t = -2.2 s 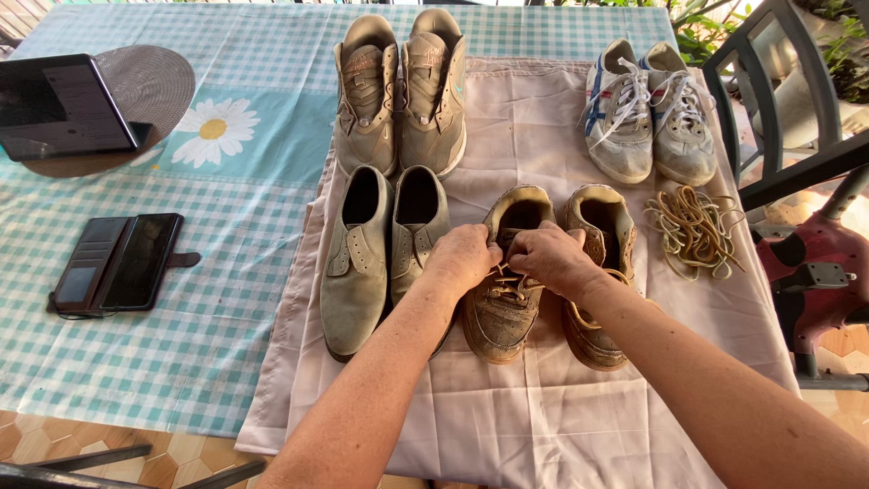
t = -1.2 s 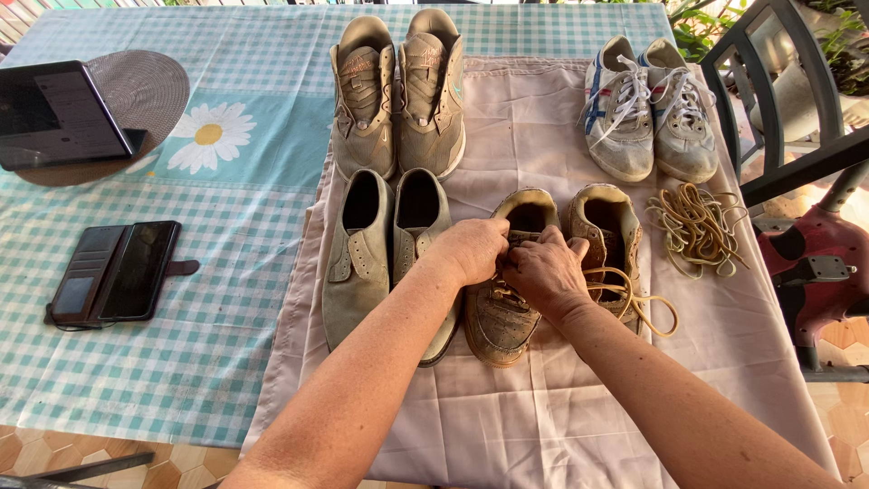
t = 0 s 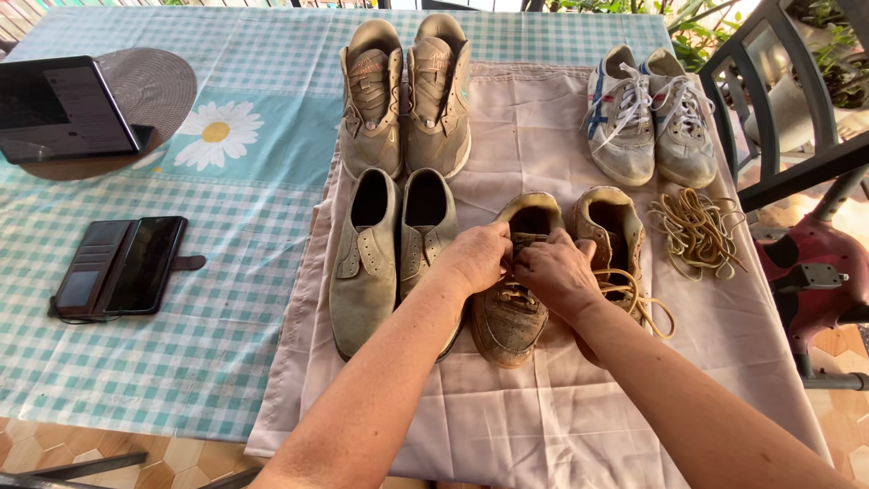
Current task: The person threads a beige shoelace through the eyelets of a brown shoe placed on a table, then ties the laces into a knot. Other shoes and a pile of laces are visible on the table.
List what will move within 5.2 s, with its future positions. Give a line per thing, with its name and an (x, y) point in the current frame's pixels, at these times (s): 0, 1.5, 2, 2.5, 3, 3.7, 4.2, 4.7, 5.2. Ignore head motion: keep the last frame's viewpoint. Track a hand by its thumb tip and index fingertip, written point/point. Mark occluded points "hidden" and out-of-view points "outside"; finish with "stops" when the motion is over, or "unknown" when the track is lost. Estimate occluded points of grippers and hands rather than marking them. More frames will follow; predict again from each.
left hand: (500, 272)/(507, 260) (504, 300)/(496, 280) (506, 285)/(498, 275) (507, 284)/(499, 276) (501, 282)/(504, 292) (486, 288)/(484, 284) (482, 283)/(484, 290) (480, 290)/(475, 284) (510, 293)/(494, 268)
right hand: (516, 270)/(523, 272) (522, 281)/(520, 273) (519, 272)/(504, 265) (518, 271)/(504, 264) (512, 280)/(514, 272) (501, 299)/(488, 278) (497, 291)/(493, 279) (518, 259)/(516, 248) (517, 289)/(516, 274)

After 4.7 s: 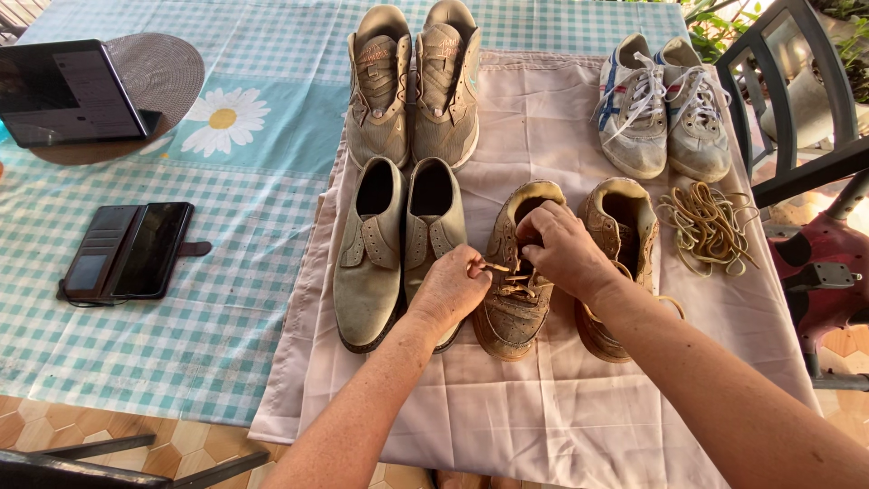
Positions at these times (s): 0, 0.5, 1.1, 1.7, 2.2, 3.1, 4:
beige shoelace: (513, 281) (523, 280) (520, 281) (517, 284) (525, 285) (532, 287) (565, 287)
left hand: (484, 277)/(479, 271) (514, 280)/(498, 255) (507, 273)/(499, 269) (489, 272)/(517, 237) (504, 257)/(535, 237) (505, 263)/(523, 260) (535, 271)/(535, 256)
right hand: (523, 247)/(521, 236) (521, 277)/(521, 262) (522, 270)/(527, 260) (521, 270)/(512, 255) (534, 264)/(520, 247) (526, 258)/(531, 244) (550, 244)/(554, 237)

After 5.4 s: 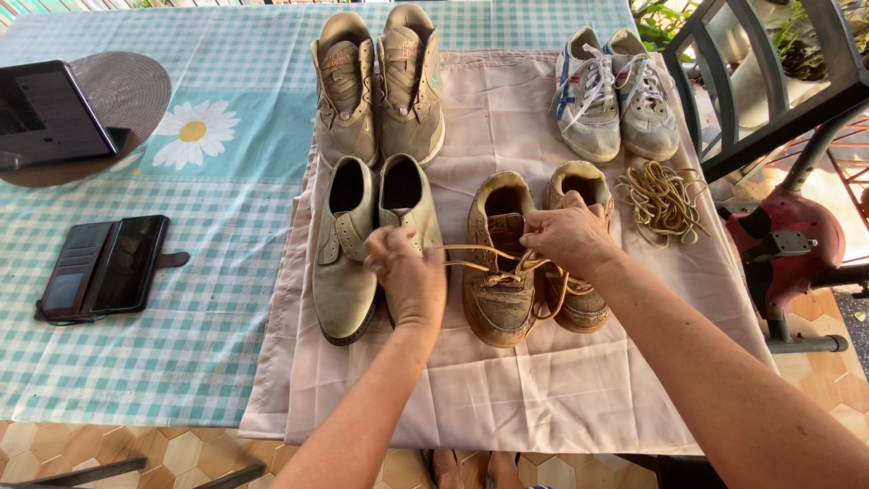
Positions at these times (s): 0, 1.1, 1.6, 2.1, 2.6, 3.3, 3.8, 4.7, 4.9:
beige shoelace: (501, 268) (520, 269) (521, 266) (508, 276) (523, 275) (521, 278) (525, 275) (495, 279) (497, 277)
left hand: (429, 247)/(413, 230) (509, 263)/(510, 257) (496, 255)/(494, 240) (505, 258)/(513, 249) (513, 263)/(512, 253) (509, 267)/(513, 260) (508, 261)/(507, 251) (467, 234)/(468, 214) (496, 246)/(491, 218)
right hand: (521, 244)/(530, 245) (520, 251)/(526, 240) (524, 249)/(528, 242) (519, 302)/(519, 297) (524, 263)/(530, 264) (524, 267)/(525, 268) (538, 268)/(532, 270) (499, 271)/(501, 265) (498, 272)/(503, 269)

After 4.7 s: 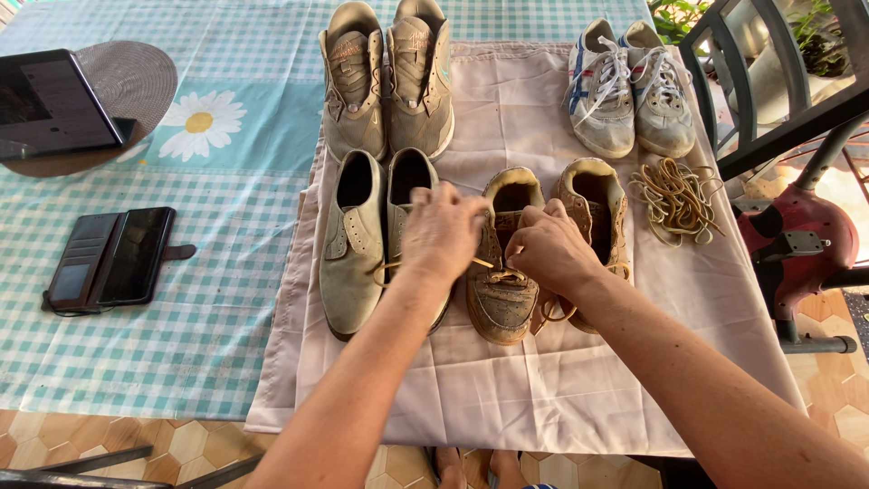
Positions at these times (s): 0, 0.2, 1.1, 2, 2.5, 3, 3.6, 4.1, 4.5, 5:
beige shoelace: (505, 274) (507, 273) (513, 273) (508, 276) (544, 260) (506, 280) (507, 277) (542, 263) (501, 280) (503, 275)
left hand: (477, 228)/(478, 208) (507, 241)/(502, 212) (504, 248)/(503, 205) (498, 249)/(506, 203) (501, 258)/(506, 209) (494, 231)/(496, 213) (504, 246)/(485, 194) (496, 251)/(485, 211) (498, 251)/(483, 209) (493, 247)/(474, 217)
right hand: (509, 266)/(512, 260) (508, 267)/(513, 264) (516, 259)/(521, 261) (507, 260)/(504, 253) (626, 227)/(617, 211) (511, 262)/(513, 263) (511, 260)/(516, 262) (634, 205)/(640, 204) (509, 269)/(511, 261) (512, 266)/(513, 266)

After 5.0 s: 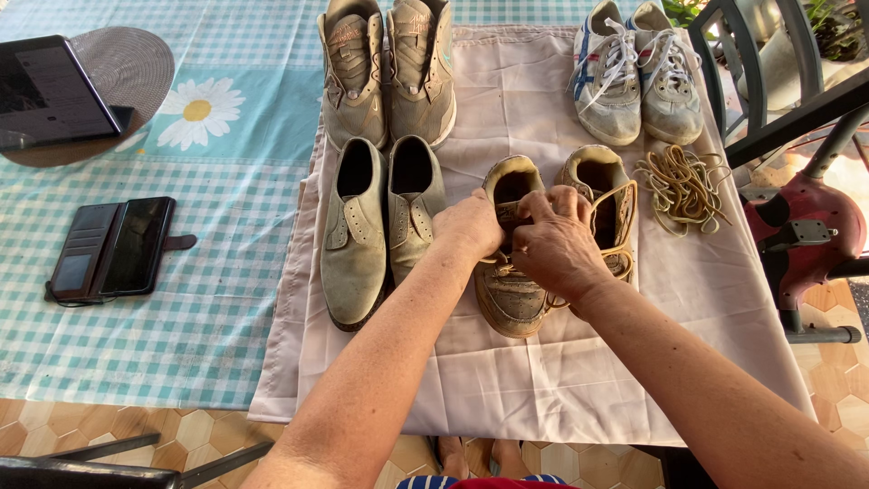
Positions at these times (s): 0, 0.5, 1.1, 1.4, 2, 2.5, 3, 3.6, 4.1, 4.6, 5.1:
beige shoelace: (508, 266) (519, 260) (508, 268) (507, 270) (507, 271) (507, 271) (510, 268) (550, 265) (537, 264) (525, 260) (536, 265)
left hand: (497, 238)/(478, 208) (496, 244)/(480, 209) (502, 276)/(488, 256) (492, 252)/(488, 256) (488, 263)/(477, 248) (505, 239)/(478, 245) (496, 244)/(482, 244) (505, 232)/(494, 227) (515, 254)/(518, 246) (503, 250)/(497, 255) (512, 256)/(517, 263)
right hand: (517, 257)/(518, 257) (543, 246)/(551, 240) (505, 261)/(510, 261) (507, 264)/(510, 255) (508, 256)/(509, 250) (507, 259)/(509, 256) (517, 255)/(523, 252) (576, 256)/(573, 254) (525, 230)/(556, 243) (539, 238)/(547, 238) (534, 239)/(542, 238)

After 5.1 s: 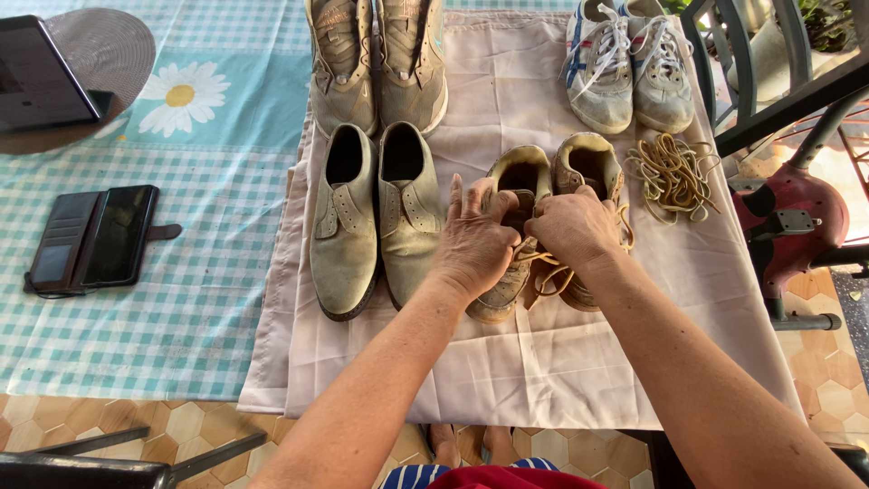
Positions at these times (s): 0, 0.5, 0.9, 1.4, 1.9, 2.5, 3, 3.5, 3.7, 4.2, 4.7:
beige shoelace: (530, 257) (490, 241) (522, 256) (521, 260) (524, 255) (549, 261) (570, 250) (520, 250) (503, 239) (532, 252) (529, 248)
left hand: (505, 248)/(510, 255) (418, 215)/(403, 208) (506, 251)/(514, 245) (508, 248)/(511, 240) (506, 250)/(509, 243) (505, 255)/(509, 245) (505, 253)/(507, 245) (506, 245)/(508, 244) (461, 209)/(456, 216) (523, 250)/(525, 243) (503, 237)/(502, 244)
right hand: (528, 230)/(535, 229) (536, 229)/(541, 228) (528, 231)/(538, 235) (555, 280)/(568, 289) (524, 240)/(534, 265) (584, 253)/(587, 251) (718, 235)/(726, 218) (516, 236)/(519, 232) (535, 236)/(534, 232) stops

